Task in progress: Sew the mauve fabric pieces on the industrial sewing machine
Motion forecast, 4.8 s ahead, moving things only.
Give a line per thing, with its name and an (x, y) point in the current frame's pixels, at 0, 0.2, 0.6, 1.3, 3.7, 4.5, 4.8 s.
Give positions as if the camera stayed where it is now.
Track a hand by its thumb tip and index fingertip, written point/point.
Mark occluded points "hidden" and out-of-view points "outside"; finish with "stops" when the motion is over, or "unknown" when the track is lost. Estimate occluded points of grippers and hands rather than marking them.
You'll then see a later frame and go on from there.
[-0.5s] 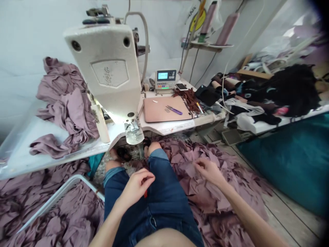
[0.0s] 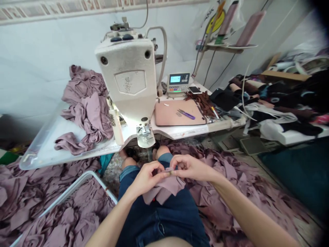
mauve fabric piece: (164, 187) (157, 175) (153, 176) (155, 190) hidden hidden hidden
mauve fabric piece: (70, 143) (70, 143) (70, 143) (70, 143) (62, 144) (154, 186) (159, 181)
left hand: (168, 172)/(165, 175) (155, 164)/(153, 171) (141, 162)/(142, 169) (158, 181)/(156, 181) (76, 145)/(77, 149) (141, 175)/(141, 174) (149, 175)/(145, 181)
right hand: (171, 173)/(173, 171) (163, 179)/(164, 175) (161, 178)/(164, 178) (155, 178)/(158, 185) (153, 182)/(158, 186) (145, 175)/(144, 174) (152, 175)/(153, 173)

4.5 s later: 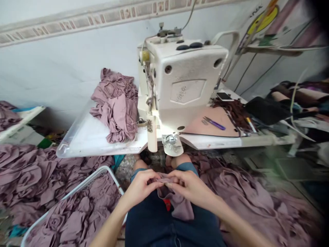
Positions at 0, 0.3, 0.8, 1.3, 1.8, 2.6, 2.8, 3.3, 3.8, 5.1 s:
mauve fabric piece: (176, 198) (186, 194) (180, 185) (177, 172) (181, 165) (172, 158) (165, 153) (174, 174) (182, 199) (181, 161)
left hand: (164, 183)/(163, 182) (174, 185)/(168, 190) (169, 171)/(170, 167) (166, 157)/(167, 163) (168, 144)/(162, 149) (156, 144)/(151, 148) (151, 142)/(146, 148) (160, 160)/(157, 167) (177, 181)/(174, 188) (167, 139)/(161, 142)
right hand: (168, 184)/(166, 183) (177, 186)/(177, 184) (178, 171)/(180, 176) (182, 157)/(182, 163) (184, 144)/(186, 153) (193, 147)/(190, 156) (176, 163)/(168, 171) (178, 174)/(192, 188) (183, 180)/(186, 188) (186, 140)/(185, 145)

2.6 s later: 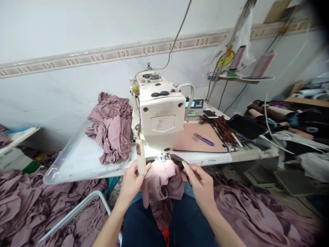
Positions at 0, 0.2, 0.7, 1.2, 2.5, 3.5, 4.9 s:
mauve fabric piece: (162, 180) (155, 175) (164, 197) (172, 226) (170, 182) (172, 184) hidden
mauve fabric piece: hidden hidden hidden hidden hidden (110, 138) (173, 220)
left hand: (148, 164)/(144, 169) (144, 163)/(139, 169) (152, 183)/(150, 190) (170, 206)/(168, 215) (158, 159)/(153, 162) (114, 143)/(113, 144) (165, 200)/(163, 202)
right hand: (183, 167)/(182, 176) (167, 185)/(161, 194) (169, 198)/(185, 214) (176, 204)/(180, 214) (176, 159)/(176, 165) (189, 194)/(192, 203) (172, 200)/(177, 209)

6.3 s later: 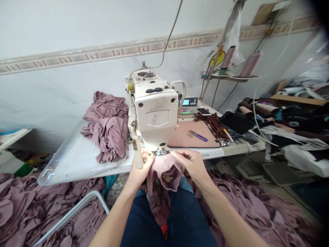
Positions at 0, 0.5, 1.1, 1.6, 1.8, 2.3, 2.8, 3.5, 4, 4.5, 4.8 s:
mauve fabric piece: (166, 172) (157, 179) (165, 190) (169, 230) (170, 207) (168, 191) (167, 175) (176, 182) (178, 181) hidden hidden
mauve fabric piece: hidden hidden hidden hidden hidden hidden hidden hidden (109, 141) (145, 209) (155, 203)
left hand: (155, 154)/(148, 160) (143, 166)/(142, 170) (152, 188)/(147, 193) (169, 212)/(163, 220) (160, 193)/(159, 195) (154, 174)/(157, 179) (154, 158)/(149, 161) (122, 154)/(121, 155) (111, 150)/(108, 151) (141, 177)/(138, 177) (150, 186)/(153, 180)
right hand: (172, 153)/(173, 159) (178, 167)/(175, 177) (169, 183)/(170, 192) (169, 215)/(173, 223) (171, 189)/(174, 196) (172, 173)/(173, 179) (173, 156)/(173, 161) (190, 174)/(191, 183) (195, 181)/(197, 188) (172, 203)/(174, 202) (146, 217)/(154, 213)

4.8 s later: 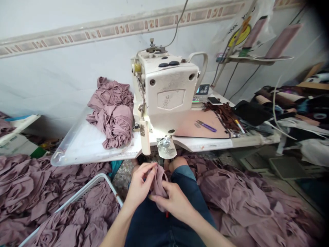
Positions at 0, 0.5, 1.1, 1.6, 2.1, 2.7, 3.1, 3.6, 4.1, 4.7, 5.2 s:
mauve fabric piece: (160, 187) (172, 202) (164, 189) (165, 177) (171, 167) (167, 165) (156, 162) (173, 194) (175, 197) (171, 177) (172, 165)
left hand: (155, 171)/(158, 166) (167, 192)/(164, 196) (159, 175)/(163, 176) (157, 160)/(160, 167) (159, 146)/(156, 151) (154, 148)/(153, 152) (145, 151)/(143, 154) (161, 180)/(160, 176) (168, 181)/(168, 179) (162, 158)/(163, 164) (160, 145)/(155, 148)
right hand: (150, 198)/(158, 196) (167, 197)/(170, 197) (172, 179)/(175, 186) (175, 158)/(177, 166) (177, 146)/(178, 153) (181, 150)/(181, 154) (166, 170)/(158, 175) (168, 196)/(184, 203) (176, 179)/(179, 188) (176, 156)/(176, 163) (177, 144)/(178, 151)

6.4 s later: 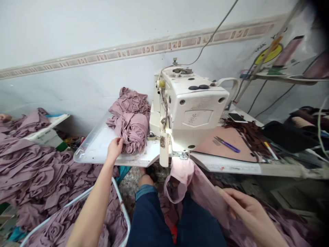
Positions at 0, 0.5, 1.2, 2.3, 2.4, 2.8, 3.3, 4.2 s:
mauve fabric piece: (195, 187) (229, 225) hidden hidden hidden hidden hidden hidden
mauve fabric piece: (129, 134) (129, 134) (174, 216) (182, 198) (183, 192) (184, 184) (188, 174) (176, 187)
left hand: (124, 138)/(123, 141) (126, 140)/(122, 141) (175, 209)/(173, 193) (174, 180)/(177, 185) (174, 176)/(176, 182) (176, 164)/(171, 169) (179, 153)/(170, 158) (166, 173)/(166, 176)

